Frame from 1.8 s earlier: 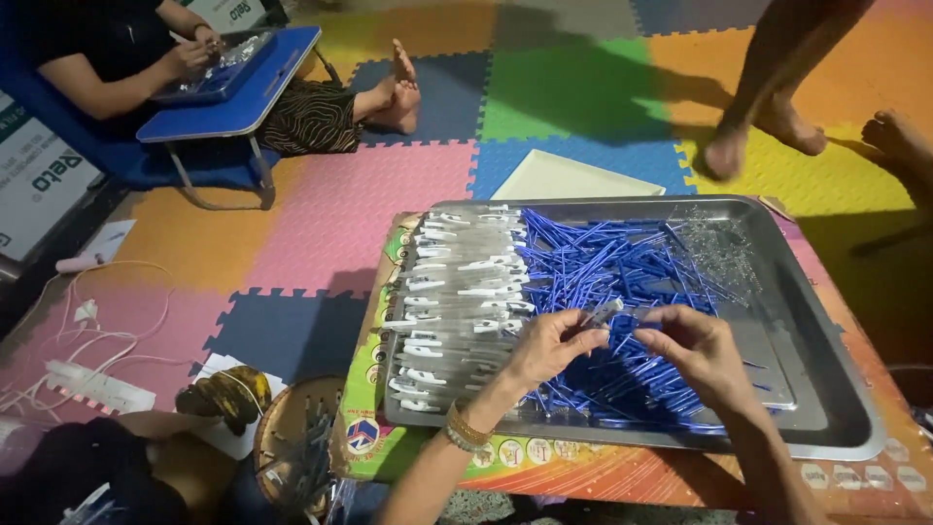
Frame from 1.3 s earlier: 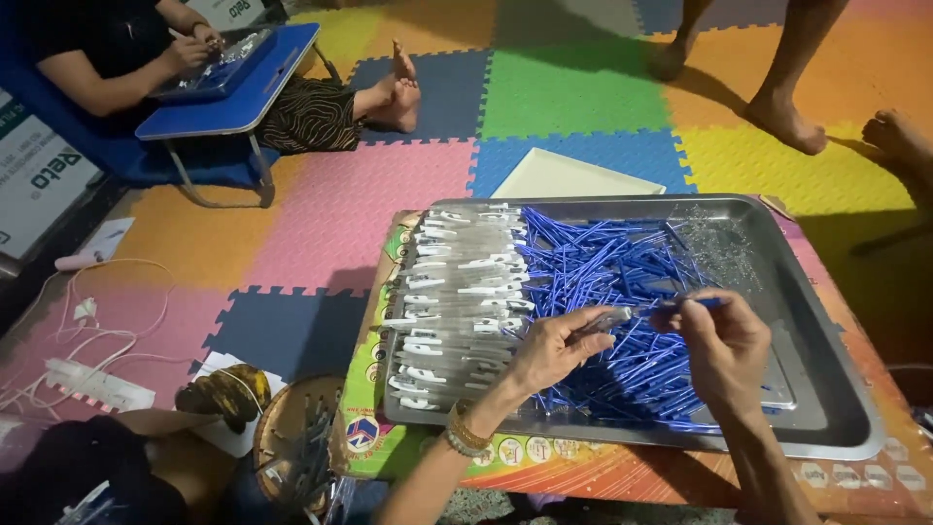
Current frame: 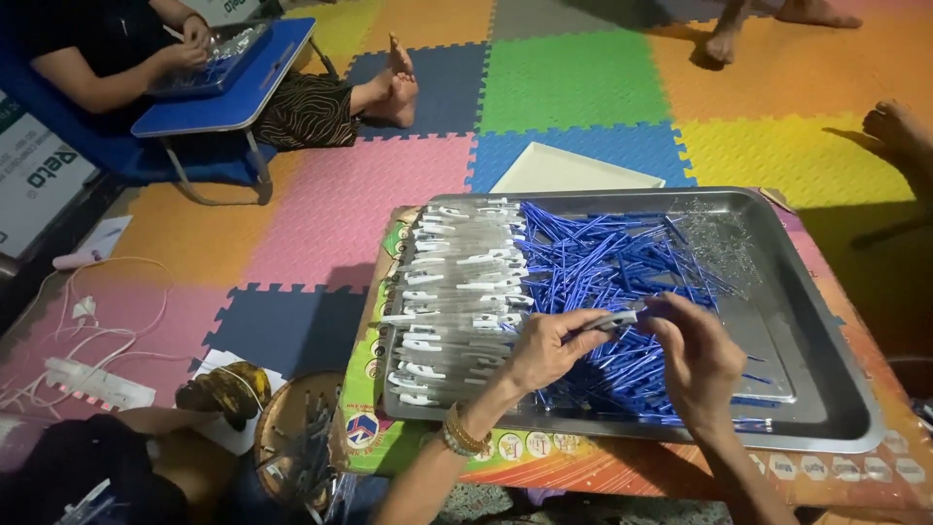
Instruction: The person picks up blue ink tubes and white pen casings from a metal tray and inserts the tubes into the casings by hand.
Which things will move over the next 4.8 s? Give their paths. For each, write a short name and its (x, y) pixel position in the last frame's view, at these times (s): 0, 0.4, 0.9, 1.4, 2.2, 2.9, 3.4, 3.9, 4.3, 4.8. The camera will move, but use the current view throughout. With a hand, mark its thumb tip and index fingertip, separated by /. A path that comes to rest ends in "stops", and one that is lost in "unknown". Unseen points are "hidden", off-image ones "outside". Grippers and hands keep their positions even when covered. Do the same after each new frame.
white and clear pen casing: (612, 321) (603, 307) (304, 316) hidden hidden hidden hidden hidden hidden hidden
left hand: (605, 338)/(616, 320) (587, 328)/(600, 301) (316, 339)/(303, 322) (293, 408)/(270, 401) (617, 338)/(627, 318) (648, 337)/(653, 306) (642, 345)/(648, 324) (634, 331)/(636, 305) (631, 323)/(634, 317) (632, 315)/(639, 300)
right hand: (651, 325)/(665, 293) (673, 320)/(665, 292) (753, 332)/(754, 311) (730, 338)/(730, 317) (739, 303)/(738, 293) (690, 316)/(684, 321) (649, 332)/(646, 318) (685, 320)/(678, 308) (683, 299)/(687, 298) (706, 284)/(710, 282)

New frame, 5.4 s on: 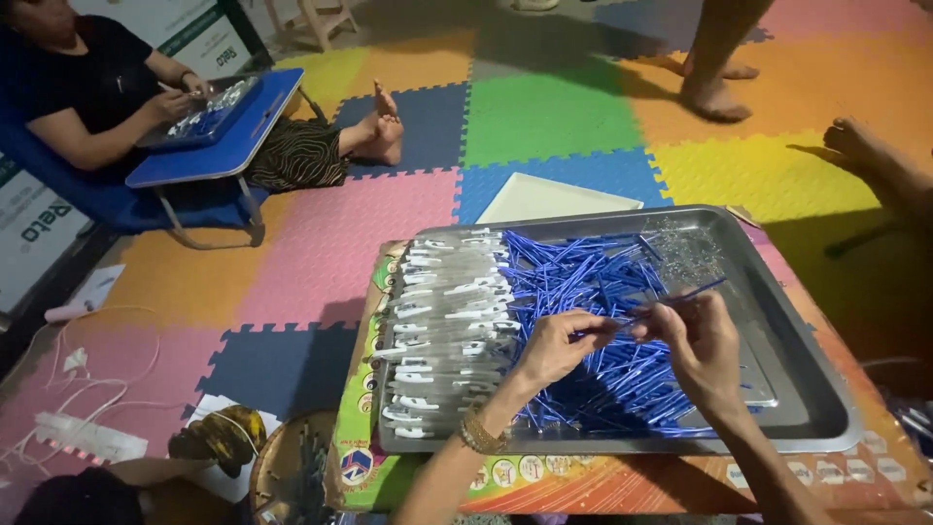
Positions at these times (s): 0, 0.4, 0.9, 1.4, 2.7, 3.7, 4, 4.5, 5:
blue ink tube: (674, 299) (674, 302) (648, 312) (679, 310) (670, 323) hidden hidden hidden hidden
white and clear pen casing: hidden hidden hidden hidden (573, 330) (554, 333) (561, 330) (577, 326) (581, 321)
blue pen grip tip: hidden hidden hidden hidden hidden hidden hidden (682, 323) (652, 332)
left hand: (605, 338)/(614, 325) (607, 339)/(615, 325) (611, 343)/(612, 312) (490, 294)/(486, 281) (582, 343)/(590, 294) (565, 348)/(565, 317) (571, 344)/(572, 317) (590, 343)/(589, 312) (594, 338)/(594, 307)
right hand: (663, 311)/(669, 300) (662, 313)/(667, 299) (632, 326)/(638, 325) (651, 328)/(646, 325) (636, 332)/(639, 324) (678, 319)/(665, 309) (664, 329)/(668, 323) (681, 341)/(680, 329) (655, 345)/(651, 333)

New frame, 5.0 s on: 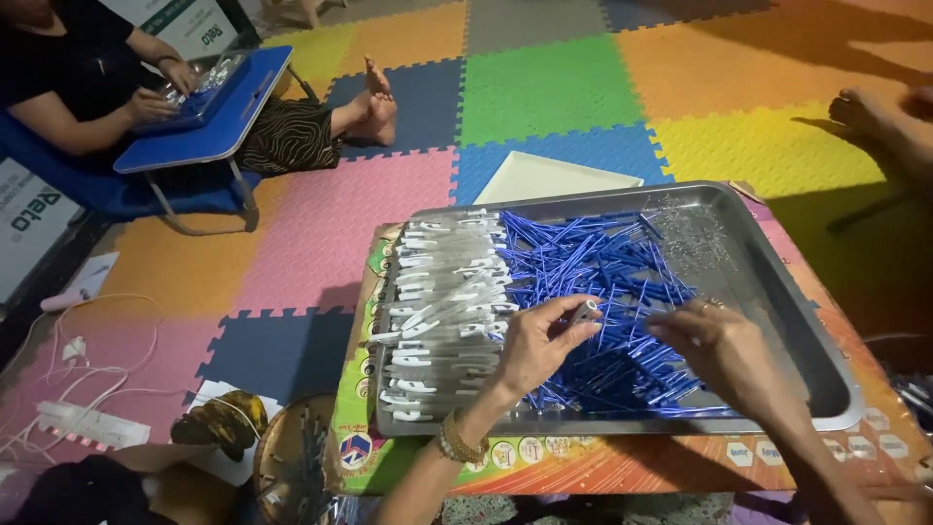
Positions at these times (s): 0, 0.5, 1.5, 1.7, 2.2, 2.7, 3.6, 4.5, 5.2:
white and clear pen casing: (583, 312) (592, 320) (595, 335) (594, 334) (595, 339) (594, 338) (601, 339) (609, 324) (610, 333)
blue pen grip tip: (656, 321) (638, 317) (628, 305) (627, 312) (628, 321) hidden hidden hidden hidden
left hand: (596, 330)/(596, 298) (601, 338)/(605, 312) (603, 352)/(613, 324) (603, 353)/(614, 325) (603, 353)/(607, 333) (602, 352)/(607, 330) (608, 356)/(615, 328) (599, 343)/(613, 328) (602, 341)/(615, 336)
right hand: (658, 334)/(655, 322) (625, 333)/(616, 319) (634, 338)/(629, 302) (649, 327)/(637, 302) (633, 339)/(633, 322) (622, 334)/(624, 318) (630, 335)/(620, 329) (629, 319)/(623, 318) (624, 321)/(613, 322)

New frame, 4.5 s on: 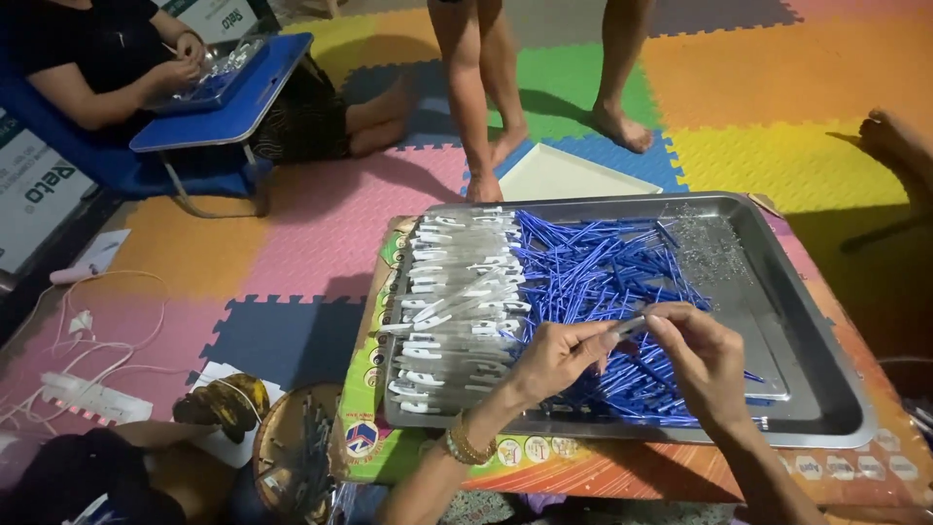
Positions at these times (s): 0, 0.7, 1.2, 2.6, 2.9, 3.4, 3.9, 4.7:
white and clear pen casing: (624, 328) (624, 338) (635, 329) (784, 283) (781, 281) (655, 332) (646, 339) (634, 344)
left hand: (613, 347)/(627, 333) (616, 345)/(629, 341) (624, 348)/(639, 341) (626, 361)/(631, 317) (621, 351)/(626, 315) (635, 364)/(645, 336) (628, 365)/(644, 344) (623, 368)/(635, 371)
right hand: (645, 325)/(639, 323) (640, 327)/(628, 326) (643, 322)/(637, 301) (784, 292)/(787, 292) (771, 287)/(765, 297) (686, 323)/(676, 304) (704, 310)/(701, 310) (667, 341)/(658, 329)

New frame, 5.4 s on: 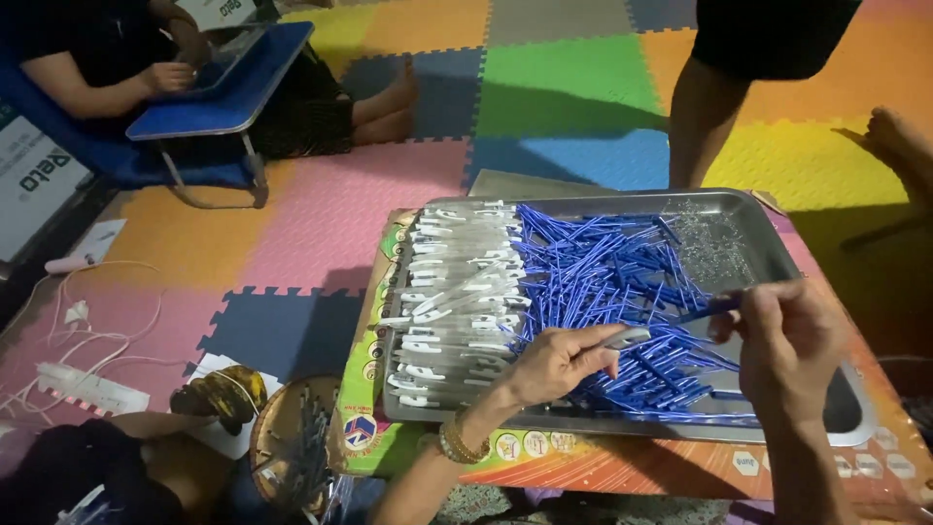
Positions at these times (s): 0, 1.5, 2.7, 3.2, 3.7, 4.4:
white and clear pen casing: (624, 338) (606, 344) (606, 343) (608, 341) (590, 327) hidden
blue pen grip tip: (717, 306) (655, 328) (655, 329) hidden hidden hidden
left hand: (613, 357)/(633, 333) (614, 363)/(636, 329) (615, 361)/(635, 328) (610, 359)/(620, 338) (577, 344)/(598, 322) (272, 442)/(284, 454)
right hand: (754, 289)/(745, 310) (663, 328)/(667, 316) (661, 325)/(668, 327) (640, 336)/(659, 326) (672, 341)/(666, 308) (747, 352)/(747, 344)

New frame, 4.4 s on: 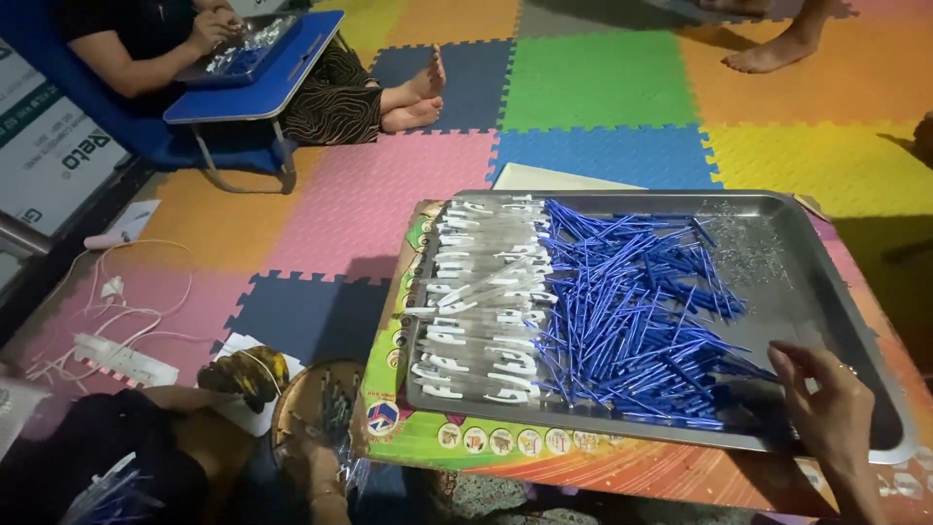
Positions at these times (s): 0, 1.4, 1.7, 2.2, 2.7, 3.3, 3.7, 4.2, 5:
blue ink tube: hidden (750, 267) (761, 275) (749, 275) (800, 281) (711, 304) (534, 288) (433, 245) (480, 228)
white and clear pen casing: hidden hidden hidden hidden hidden hidden hidden (531, 286) (559, 312)
left hand: (288, 421)/(299, 433) (589, 312)/(600, 295) (682, 303)/(688, 272) (726, 314)/(727, 290) (696, 315)/(701, 294) (682, 330)/(688, 316) (544, 307)/(550, 292) (472, 275)/(474, 263) (517, 273)/(520, 257)
right hand: (774, 357)/(775, 349) (742, 287)/(744, 287) (748, 287)/(746, 294) (730, 305)/(727, 302) (762, 287)/(763, 298) (703, 316)/(702, 318) (562, 282)/(552, 275) (566, 302)/(560, 297) (602, 347)/(597, 338)

